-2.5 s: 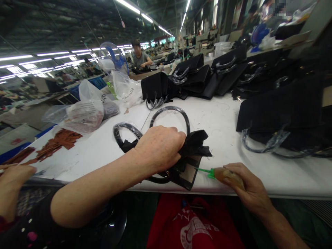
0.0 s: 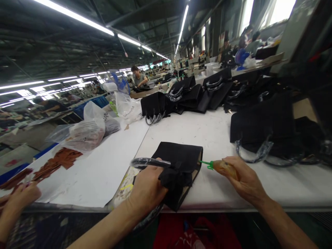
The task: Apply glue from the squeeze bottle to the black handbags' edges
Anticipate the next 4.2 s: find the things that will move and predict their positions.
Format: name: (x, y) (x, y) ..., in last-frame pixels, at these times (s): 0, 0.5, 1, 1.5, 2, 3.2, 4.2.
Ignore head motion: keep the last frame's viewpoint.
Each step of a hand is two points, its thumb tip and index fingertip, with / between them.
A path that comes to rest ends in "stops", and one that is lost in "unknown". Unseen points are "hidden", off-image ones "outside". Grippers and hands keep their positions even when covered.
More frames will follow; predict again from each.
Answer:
glue squeeze bottle with green nozzle: (224, 168) (227, 177) (227, 173) (223, 183) (226, 183) (227, 206) (222, 216)
left hand: (161, 177)/(166, 177) (161, 180)/(167, 180) (161, 181)/(167, 184) (162, 183)/(166, 186) (161, 183)/(165, 186) (160, 184)/(161, 188) (161, 184)/(161, 190)
right hand: (223, 170)/(222, 163) (223, 178)/(223, 174) (223, 174)/(223, 169) (221, 181)/(221, 179) (222, 183)/(224, 181) (224, 205)/(221, 199) (222, 223)/(214, 210)

